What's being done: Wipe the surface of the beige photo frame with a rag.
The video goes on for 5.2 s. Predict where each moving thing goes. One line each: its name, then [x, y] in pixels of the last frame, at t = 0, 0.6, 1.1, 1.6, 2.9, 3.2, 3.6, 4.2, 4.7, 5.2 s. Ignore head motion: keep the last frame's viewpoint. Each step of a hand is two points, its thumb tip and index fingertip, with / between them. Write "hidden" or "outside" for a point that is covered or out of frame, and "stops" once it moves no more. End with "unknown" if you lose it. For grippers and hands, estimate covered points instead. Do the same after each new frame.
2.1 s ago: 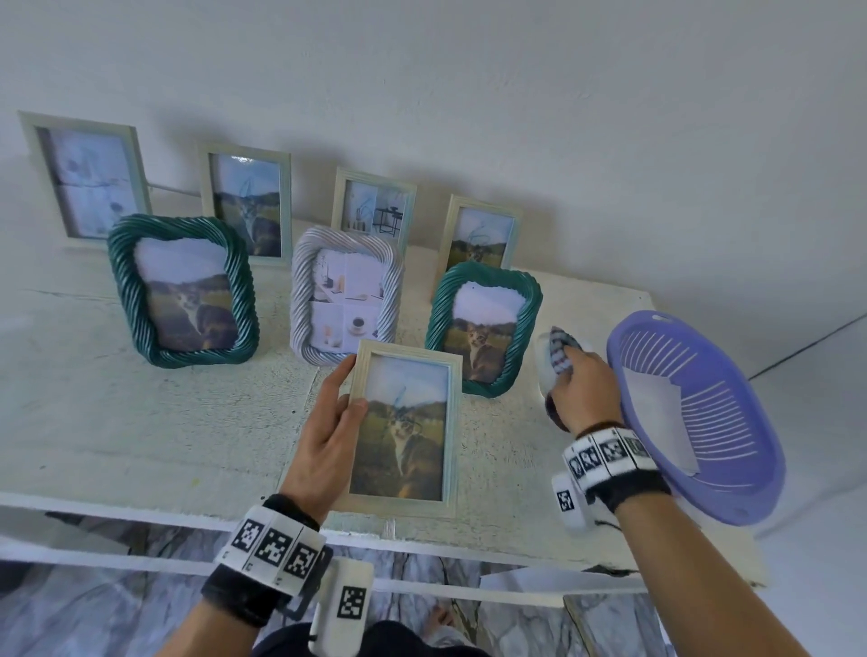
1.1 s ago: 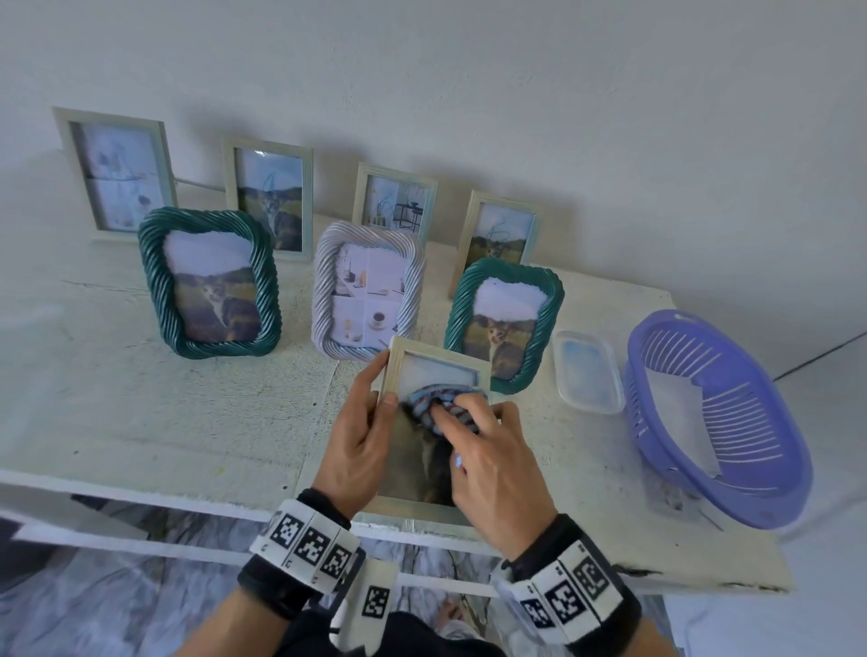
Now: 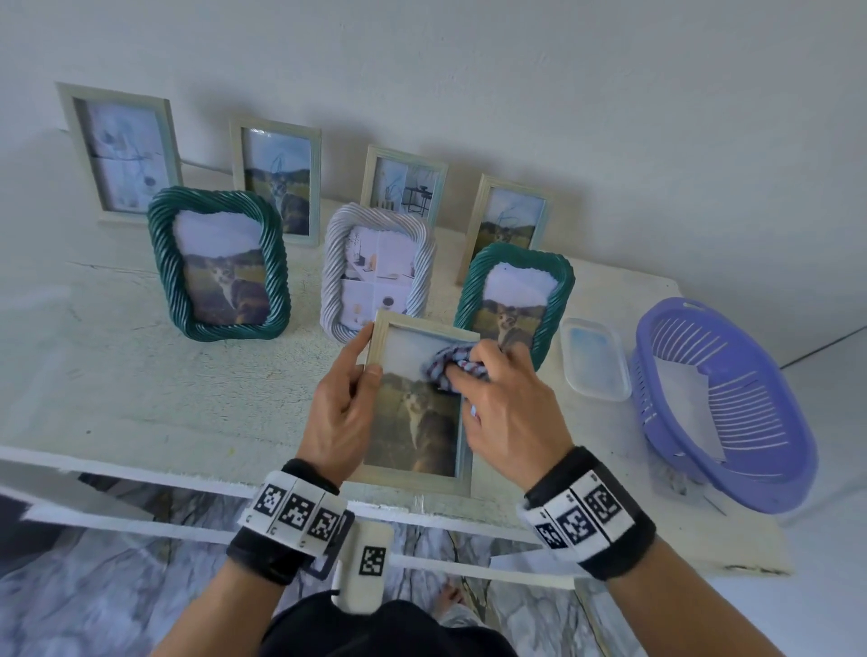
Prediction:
beige photo frame: [415, 404] [422, 417] [432, 424] [432, 433] [421, 419] [421, 423] [428, 432] [431, 430] [429, 430] [422, 423]
striped knitted rag: [454, 366] [442, 387] [458, 380] [437, 415] [454, 421] [459, 423] [470, 406] [429, 483] [425, 410] [424, 381]
left hand: [378, 361]/[371, 320] [384, 376]/[378, 334] [393, 380]/[389, 338] [396, 384]/[394, 345] [377, 378]/[372, 336] [379, 382]/[375, 340] [386, 391]/[382, 349] [386, 394]/[386, 353] [384, 392]/[384, 351] [386, 383]/[384, 337]
right hand: [469, 411]/[458, 385] [459, 426]/[442, 402] [469, 417]/[454, 389] [455, 450]/[435, 428] [472, 453]/[448, 433] [476, 453]/[454, 436] [491, 444]/[468, 428] [453, 519]/[429, 506] [442, 453]/[424, 423] [431, 423]/[421, 379]

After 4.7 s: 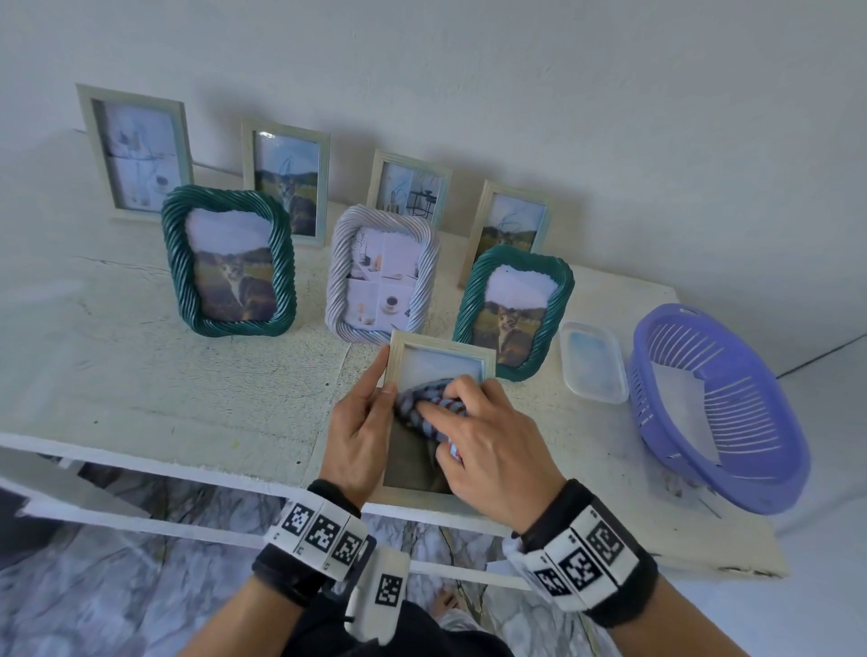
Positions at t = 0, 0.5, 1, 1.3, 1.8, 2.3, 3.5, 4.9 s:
beige photo frame: [431, 425] [424, 418] [417, 412] [423, 404] [416, 394] [434, 398] [410, 381] [435, 380]
striped knitted rag: [427, 405] [427, 378] [416, 391] [433, 356] [405, 440] [439, 458] [590, 338] [590, 359]
left hand: [387, 387]/[388, 348] [390, 379]/[388, 334] [379, 375]/[378, 330] [385, 369]/[383, 328] [376, 362]/[379, 321] [386, 363]/[382, 327] [367, 348]/[367, 309] [445, 347]/[463, 363]
right hand: [444, 448]/[426, 418] [433, 418]/[424, 376] [434, 433]/[411, 390] [441, 401]/[431, 354] [425, 467]/[396, 441] [468, 456]/[435, 467] [572, 355]/[583, 335] [440, 399]/[450, 369]

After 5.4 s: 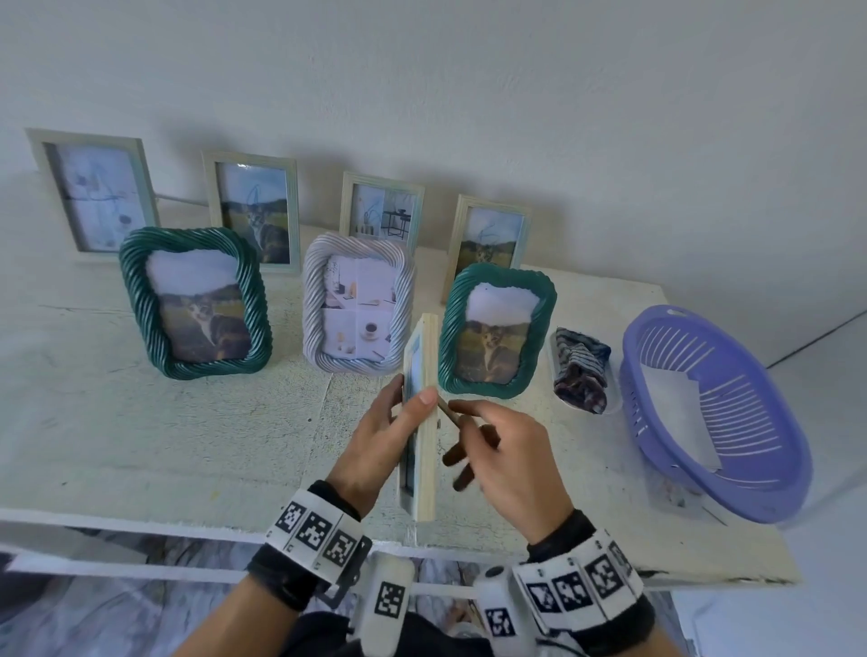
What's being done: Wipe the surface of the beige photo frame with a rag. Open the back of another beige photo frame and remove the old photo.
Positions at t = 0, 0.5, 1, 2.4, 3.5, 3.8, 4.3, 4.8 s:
beige photo frame: [421, 417] [466, 427] [596, 308] [598, 274] stops
beige photo frame: [488, 244] [488, 244] [488, 244] [488, 244] [503, 218] [555, 124] [487, 361] [450, 456]
left hand: [435, 387]/[436, 375] [380, 337]/[445, 381] [561, 193]/[577, 246] [595, 211]/[589, 229] [462, 182]/[454, 181] [522, 29]/[506, 50] [440, 261]/[440, 281] [487, 468]/[413, 359]
right hand: [461, 413]/[443, 407] [518, 368]/[485, 376] [686, 285]/[664, 276] [646, 252]/[639, 245] [537, 193]/[523, 185] [608, 112]/[600, 75] [552, 331]/[531, 305] [503, 413]/[485, 389]

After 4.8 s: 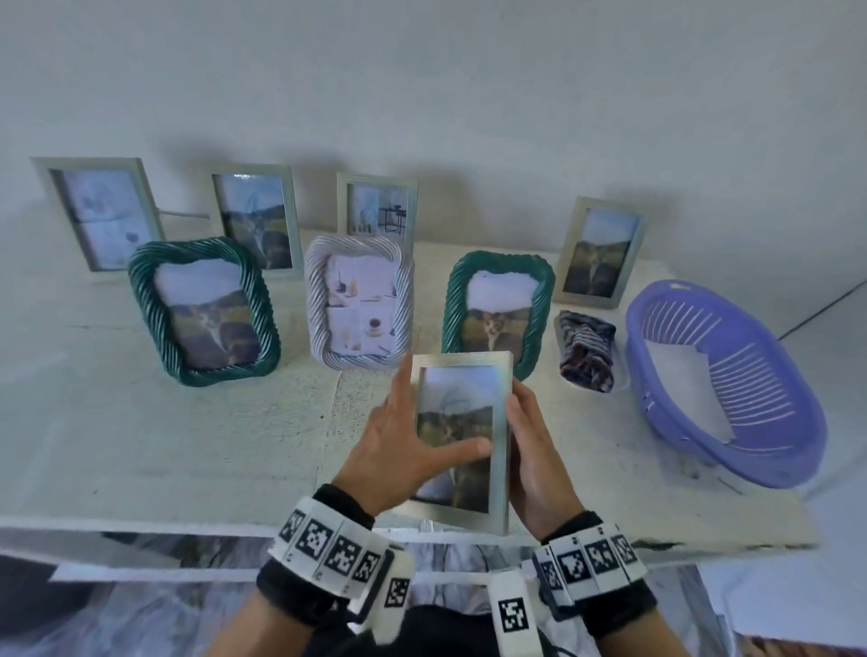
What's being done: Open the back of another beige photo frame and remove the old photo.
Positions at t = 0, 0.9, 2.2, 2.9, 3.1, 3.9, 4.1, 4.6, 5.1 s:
beige photo frame: [458, 440] [433, 447] [437, 460] stops
brown frame backing board: hidden [434, 447] [442, 464] stops
left hand: [493, 449]/[415, 350] [387, 433]/[385, 426] [396, 433]/[387, 430] [404, 447]/[396, 431] stops
right hand: [507, 395]/[488, 374] [488, 437]/[478, 426] [473, 467]/[474, 448] [447, 401]/[463, 392] [436, 403]/[460, 390] [452, 426]/[453, 412] [446, 521]/[462, 523] [444, 542]/[454, 529] [436, 515]/[438, 481]

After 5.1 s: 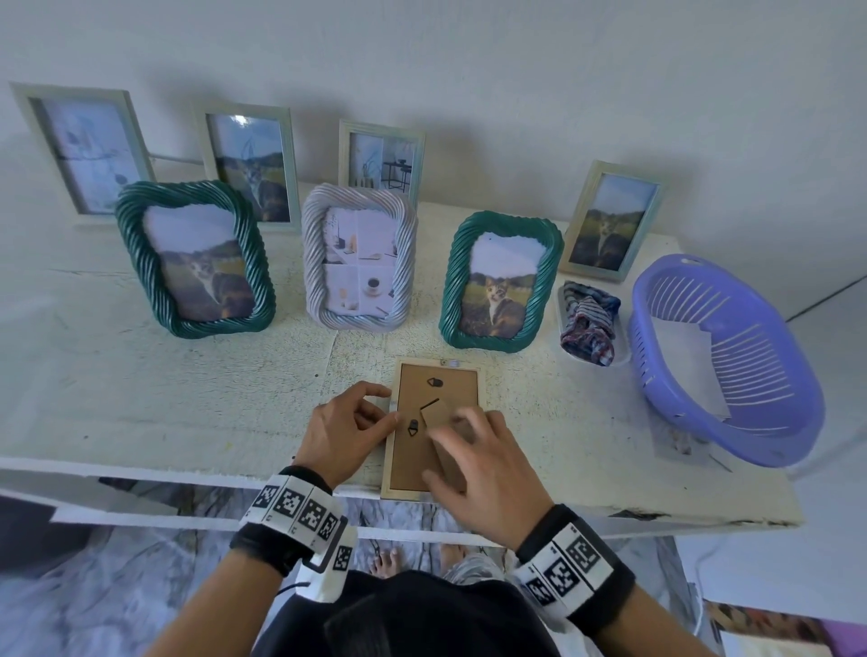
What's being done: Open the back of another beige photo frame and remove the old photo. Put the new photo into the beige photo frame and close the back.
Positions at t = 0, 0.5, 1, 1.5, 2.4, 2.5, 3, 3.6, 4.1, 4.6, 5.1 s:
brown frame backing board: [433, 428] [441, 425] [535, 438] [543, 432] stops
cat photo print: hidden hidden [437, 429] [434, 427] [429, 425] [432, 425] [436, 411] [444, 411] [551, 435] [685, 522] [705, 462]
purple plastic basket: [726, 359] [726, 359] [726, 359] [726, 359] [726, 359] [726, 359] [726, 359] [726, 359] [726, 359] [726, 359] [736, 345]
left hand: [400, 413]/[391, 397] [394, 417]/[392, 393] [392, 417]/[392, 394] [392, 416]/[393, 393] [393, 415]/[392, 392] [393, 415]/[392, 392] [418, 403]/[401, 362] [433, 388]/[455, 395] [508, 389]/[506, 361] [680, 421]/[689, 378] [706, 387]/[698, 357]
right hand: [427, 476]/[431, 444] [435, 450]/[441, 437] [535, 453]/[528, 425] [438, 456]/[459, 380] [400, 476]/[432, 378] [403, 467]/[433, 374] [408, 472]/[438, 372] [467, 427]/[464, 385] [605, 472]/[607, 425] [752, 560]/[739, 513] [772, 484]/[758, 463]

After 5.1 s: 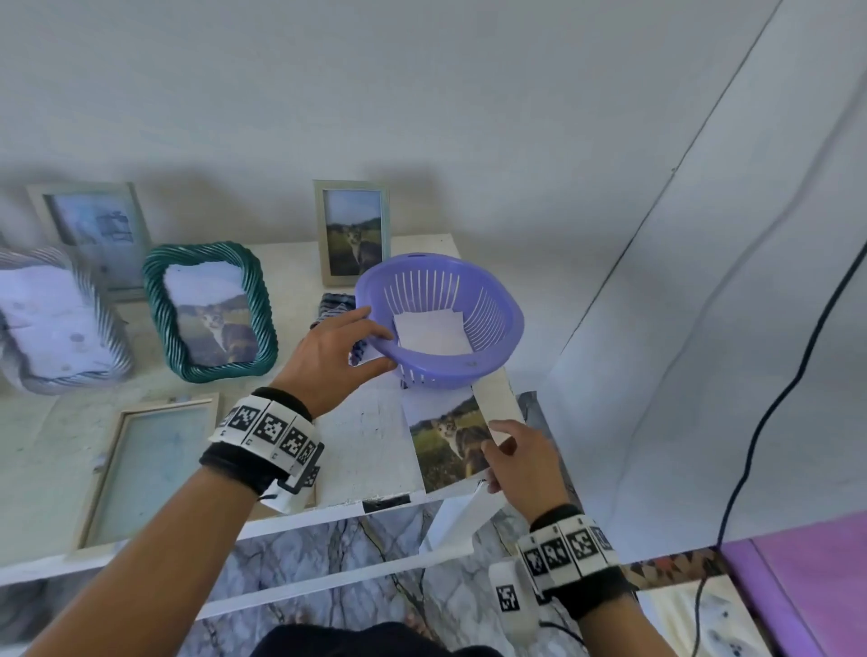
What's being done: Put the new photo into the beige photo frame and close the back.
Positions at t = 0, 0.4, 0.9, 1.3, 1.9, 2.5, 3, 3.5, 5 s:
brown frame backing board: [278, 504] [278, 504] [278, 504] [278, 504] [278, 504] [278, 504] [278, 504] [278, 504] [232, 454]
cat photo print: [448, 433] [450, 414] [448, 425] [423, 427] stops
purple plastic basket: [439, 318] [440, 325] [439, 334] [440, 343] [438, 343] stops
white-backed photo sheet: [432, 333] [432, 333] [432, 333] [432, 333] [432, 333] [435, 354] [376, 280] [175, 394] [143, 472]
left hand: [390, 363]/[386, 337] [389, 385]/[387, 357] [387, 398]/[386, 368] [385, 412]/[385, 382] [399, 414]/[392, 381] [400, 410]/[392, 380] [310, 338]/[310, 320] [119, 398]/[121, 390] [92, 478]/[92, 455]
right hand: [490, 438]/[486, 422] [479, 411]/[488, 407] [477, 407]/[487, 404] [515, 392]/[512, 390] [424, 313]/[424, 295] [423, 308]/[422, 301] [389, 222]/[368, 212] [227, 380]/[213, 329] [203, 449]/[226, 412]

